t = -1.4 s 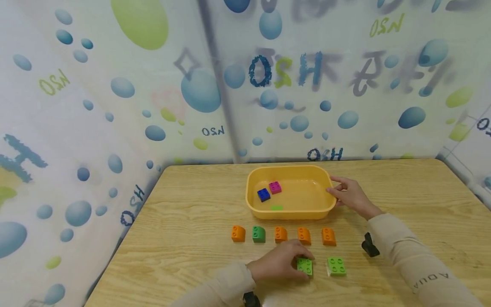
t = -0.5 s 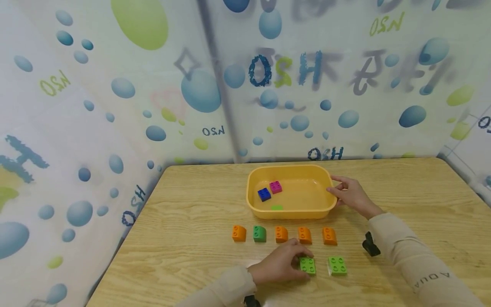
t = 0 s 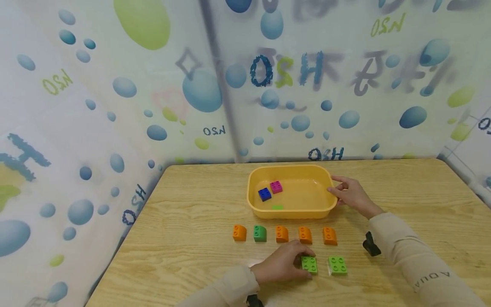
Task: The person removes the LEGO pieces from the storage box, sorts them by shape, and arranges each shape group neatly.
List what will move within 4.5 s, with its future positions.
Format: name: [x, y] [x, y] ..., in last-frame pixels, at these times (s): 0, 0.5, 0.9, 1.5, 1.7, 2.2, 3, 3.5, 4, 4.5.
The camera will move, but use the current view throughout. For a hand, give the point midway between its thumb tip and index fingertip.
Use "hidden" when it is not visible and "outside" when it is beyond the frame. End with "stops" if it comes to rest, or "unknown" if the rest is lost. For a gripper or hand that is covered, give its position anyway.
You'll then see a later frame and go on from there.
left hand: [311, 267] [308, 256] [299, 230] [282, 201] [278, 199] [277, 203] [277, 208] [276, 206] [277, 204] [277, 200]

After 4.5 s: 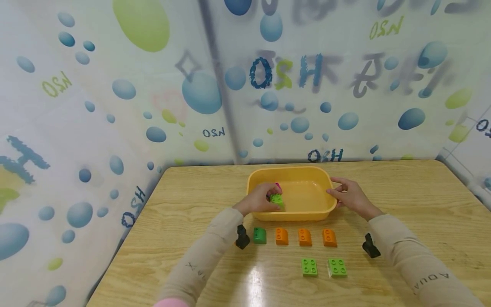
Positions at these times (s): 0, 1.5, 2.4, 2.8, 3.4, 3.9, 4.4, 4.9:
lime green LEGO brick: [277, 200] [284, 255] [283, 265] stops
left hand: [277, 202] [285, 260] [286, 268] [284, 266] [283, 263] [277, 226] [274, 200] [276, 189]

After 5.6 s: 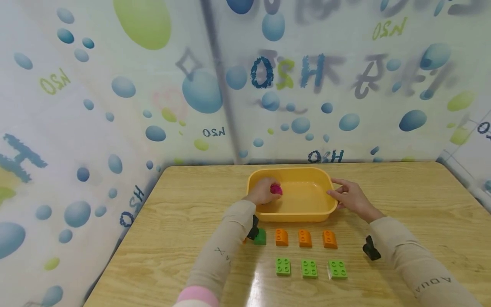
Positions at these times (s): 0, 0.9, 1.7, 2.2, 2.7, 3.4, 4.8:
magenta LEGO brick: [275, 189] [278, 194] [278, 191] [279, 195] [270, 207] [265, 248] [260, 265]
left hand: [277, 190] [277, 195] [278, 191] [278, 196] [268, 208] [263, 248] [257, 266]

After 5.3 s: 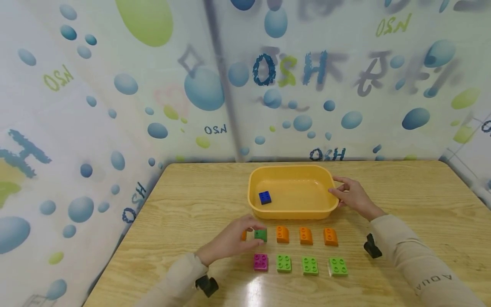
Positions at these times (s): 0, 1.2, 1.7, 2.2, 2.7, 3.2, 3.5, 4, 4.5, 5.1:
blue LEGO brick: [265, 198] [265, 198] [267, 198] [271, 198] [274, 198] [275, 199] [276, 196] [268, 194] [256, 203] [236, 229]
left hand: [261, 236] [268, 189] [269, 194] [273, 196] [277, 197] [276, 201] [276, 198] [269, 196] [256, 205] [237, 230]

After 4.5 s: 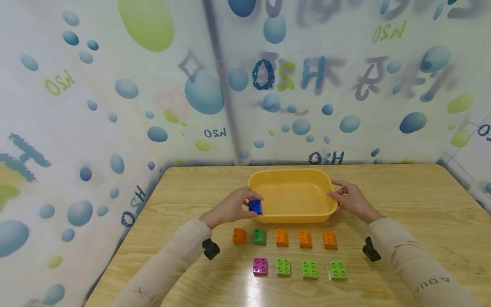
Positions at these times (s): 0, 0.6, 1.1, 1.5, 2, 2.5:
blue LEGO brick: [255, 206] [236, 232] [236, 256] [237, 261] stops
left hand: [256, 208] [236, 233] [237, 257] [238, 264] stops

